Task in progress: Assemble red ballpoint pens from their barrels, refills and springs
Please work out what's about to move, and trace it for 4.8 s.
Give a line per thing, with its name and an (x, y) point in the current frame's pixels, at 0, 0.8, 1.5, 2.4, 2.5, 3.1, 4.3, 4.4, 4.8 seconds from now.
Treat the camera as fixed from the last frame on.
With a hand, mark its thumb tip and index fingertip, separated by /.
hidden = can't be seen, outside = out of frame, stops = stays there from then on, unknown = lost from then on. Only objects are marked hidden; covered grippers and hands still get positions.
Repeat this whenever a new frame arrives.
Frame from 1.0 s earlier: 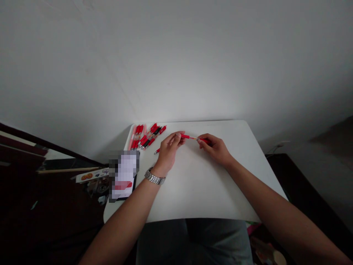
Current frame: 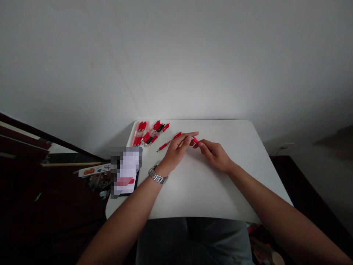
left hand: (192, 138)/(199, 134) (192, 137)/(198, 138) (193, 139)/(197, 136) (191, 138)/(194, 137) (191, 138)/(193, 137) (191, 139)/(194, 137) (192, 138)/(193, 140) stops
right hand: (200, 145)/(195, 149) (197, 147)/(197, 149) (198, 147)/(197, 147) (200, 144)/(198, 143) (200, 144)/(198, 143) (200, 145)/(200, 143) (201, 145)/(199, 142) stops

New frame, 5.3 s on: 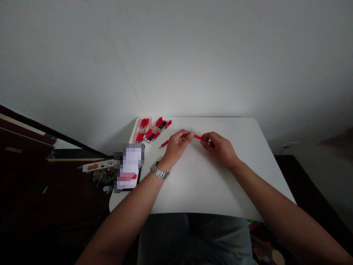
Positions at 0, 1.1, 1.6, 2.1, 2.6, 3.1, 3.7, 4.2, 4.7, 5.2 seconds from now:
red ballpoint pen: (166, 143) (166, 143) (166, 143) (178, 133) (173, 127) (170, 124) (167, 135) stops
left hand: (194, 135)/(195, 136) (194, 135)/(194, 136) (194, 136)/(194, 135) (178, 134)/(181, 131) (170, 135)/(175, 132) (172, 134)/(177, 130) (192, 138)/(194, 134) (193, 137)/(193, 138) stops

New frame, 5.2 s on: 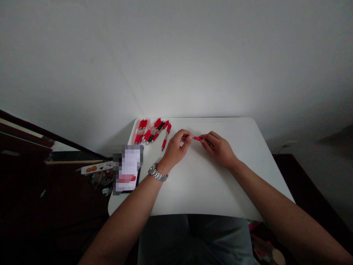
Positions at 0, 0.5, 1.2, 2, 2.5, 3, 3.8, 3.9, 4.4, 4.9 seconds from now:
small silver pen tip: (191, 137) (188, 135) (184, 136) (185, 137) (185, 138) hidden hidden hidden (185, 139) (185, 139)
small metal spring: hidden hidden hidden hidden hidden hidden (192, 138) (191, 137) (186, 132) (181, 132)
left hand: (192, 138)/(192, 137) (190, 135)/(189, 135) (184, 138)/(187, 137) (184, 141)/(187, 140) (184, 141)/(187, 138) (188, 136)/(189, 133) (192, 137)/(192, 137) (191, 136)/(191, 137) (185, 133)/(182, 134) (180, 138)/(182, 132)

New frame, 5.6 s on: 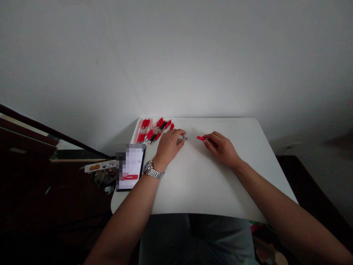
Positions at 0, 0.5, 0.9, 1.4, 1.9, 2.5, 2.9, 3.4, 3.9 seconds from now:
red pen grip sleeve: (200, 138) (200, 138) (200, 138) (201, 135) (197, 138) (195, 136) (192, 134) (185, 131) (182, 131)
left hand: (183, 141)/(186, 135) (184, 140)/(186, 134) (183, 134)/(185, 131) (191, 137)/(190, 132) (196, 141)/(196, 136) (194, 139)/(193, 136) (191, 135)/(189, 133) (183, 131)/(181, 131) (182, 130)/(176, 126)

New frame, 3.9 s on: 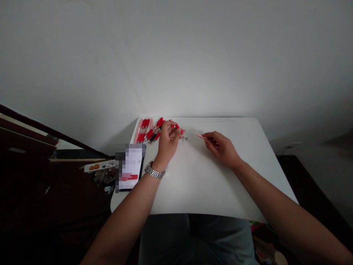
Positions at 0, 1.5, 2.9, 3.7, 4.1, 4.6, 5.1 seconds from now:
left hand: (182, 129)/(176, 126) (180, 134)/(182, 128) (179, 129)/(179, 124) (197, 141)/(199, 136) (196, 138)/(197, 137) (196, 139)/(202, 136) (196, 136)/(199, 136)
right hand: (206, 142)/(203, 138) (206, 140)/(203, 138) (206, 140)/(203, 137) (204, 145)/(205, 139) (203, 145)/(197, 143) (204, 145)/(197, 145) (200, 146)/(199, 145)

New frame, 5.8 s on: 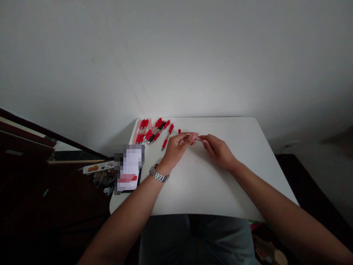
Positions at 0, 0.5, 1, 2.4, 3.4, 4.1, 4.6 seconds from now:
clear pen barrel: (194, 136) (194, 136) (193, 136) (193, 136) (188, 134) (172, 129) (170, 131)
left hand: (196, 138)/(198, 135) (197, 139)/(199, 136) (195, 137)/(197, 136) (196, 138)/(197, 137) (190, 133)/(192, 132) (175, 125)/(174, 127) (175, 131)/(175, 125)
right hand: (204, 143)/(197, 140) (201, 145)/(202, 142) (204, 142)/(198, 141) (201, 145)/(202, 143) (204, 142)/(200, 137) (205, 141)/(203, 138) (206, 141)/(204, 138)

